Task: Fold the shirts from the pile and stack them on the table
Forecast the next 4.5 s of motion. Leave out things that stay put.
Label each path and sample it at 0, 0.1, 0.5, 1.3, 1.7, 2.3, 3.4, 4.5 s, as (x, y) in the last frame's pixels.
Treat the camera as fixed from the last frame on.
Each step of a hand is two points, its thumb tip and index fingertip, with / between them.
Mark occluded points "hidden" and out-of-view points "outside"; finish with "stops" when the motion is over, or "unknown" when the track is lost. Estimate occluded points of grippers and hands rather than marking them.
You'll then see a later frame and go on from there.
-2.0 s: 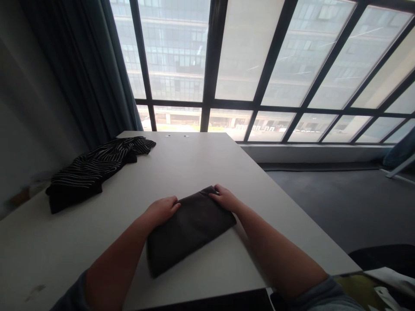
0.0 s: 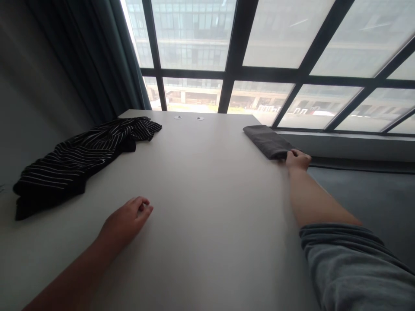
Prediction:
black shirt with white stripes: (88, 154) (88, 154) (88, 154) (88, 154) (88, 154) (83, 146) (157, 182) (158, 185)
left hand: (149, 207)/(147, 208) (151, 209)/(150, 207) (153, 199)/(150, 200) (132, 191)/(133, 191) (64, 188)/(52, 181) (118, 141)/(118, 126) (167, 219)/(166, 212) (176, 241)/(171, 222)
right hand: (290, 155)/(292, 151) (287, 158)/(291, 152) (224, 182)/(221, 178) (171, 221)/(183, 198) (172, 224)/(182, 200) (183, 207)/(193, 182) (217, 217)/(217, 210) (226, 221)/(224, 216)

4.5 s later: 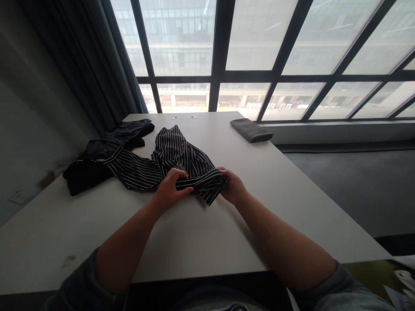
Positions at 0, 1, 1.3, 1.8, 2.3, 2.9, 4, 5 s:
black shirt with white stripes: (172, 162) (171, 162) (173, 161) (171, 163) (169, 164) (171, 164) (171, 164) (182, 98)
left hand: (190, 187)/(186, 178) (178, 175)/(174, 179) (180, 180)/(185, 179) (196, 192)/(195, 194) (198, 191)/(199, 189) (179, 189)/(180, 189) (177, 176)/(179, 174) outside
right hand: (219, 171)/(218, 171) (216, 174)/(220, 172) (212, 172)/(217, 171) (201, 190)/(205, 180) (204, 187)/(206, 185) (210, 179)/(214, 179) (207, 179)/(208, 179) outside

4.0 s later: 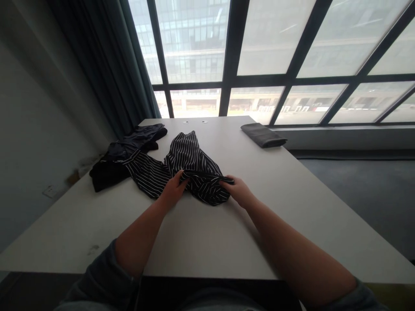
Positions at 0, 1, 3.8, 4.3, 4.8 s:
black shirt with white stripes: (184, 167) (198, 103) (281, 246) (280, 258) (261, 241)
left hand: (189, 178)/(190, 176) outside/(112, 1) (218, 131)/(212, 130) (224, 149)/(208, 145) (241, 135)/(225, 129)
right hand: (218, 182)/(219, 183) outside/(327, 11) (300, 141)/(288, 133) (289, 148)/(279, 140) (252, 134)/(250, 127)

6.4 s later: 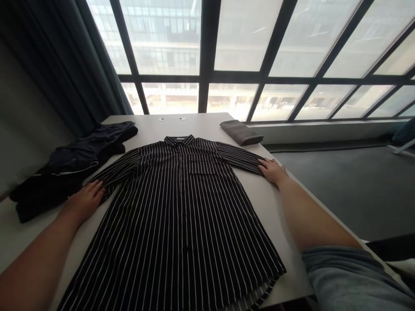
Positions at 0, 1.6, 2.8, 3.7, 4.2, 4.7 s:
left hand: (102, 189)/(101, 182) (104, 188)/(106, 186) (90, 192)/(81, 196) (84, 163)/(76, 163) (87, 134)/(80, 134) unknown
right hand: (258, 165)/(258, 160) (255, 129)/(260, 122) (203, 160)/(205, 154) (232, 184)/(229, 173) (229, 186)/(225, 176) (229, 191)/(224, 179)

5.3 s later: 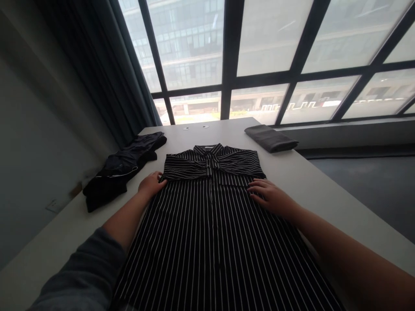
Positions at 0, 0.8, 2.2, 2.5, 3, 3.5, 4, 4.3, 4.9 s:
black shirt with white stripes: (211, 216) (198, 212) (203, 215) (203, 215) (203, 215) (207, 216) stops
left hand: (167, 180)/(162, 176) (173, 176)/(168, 177) (173, 183)/(170, 174) (168, 205)/(170, 192) (144, 272)/(150, 249) (135, 307)/(140, 275) unknown
right hand: (250, 195)/(245, 191) (168, 158)/(170, 158) (184, 174)/(188, 165) (183, 174)/(187, 165) (198, 170)/(197, 162) (213, 173)/(212, 172) (208, 181)/(209, 171) (228, 182)/(229, 170) outside/(273, 305)

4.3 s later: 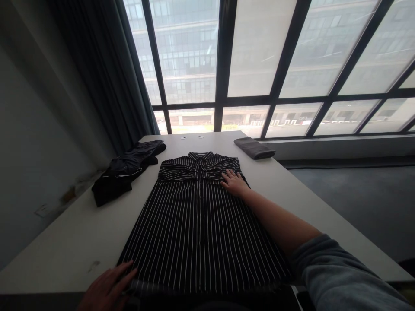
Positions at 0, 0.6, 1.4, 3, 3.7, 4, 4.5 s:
black shirt with white stripes: (200, 216) (200, 216) (206, 217) (206, 215) (214, 219) stops
right hand: (220, 183)/(222, 174) (283, 308)/(255, 271) (240, 227)/(229, 226) (175, 157)/(175, 158) (192, 170)/(194, 167) (184, 182)/(186, 173) (186, 181)/(187, 173)

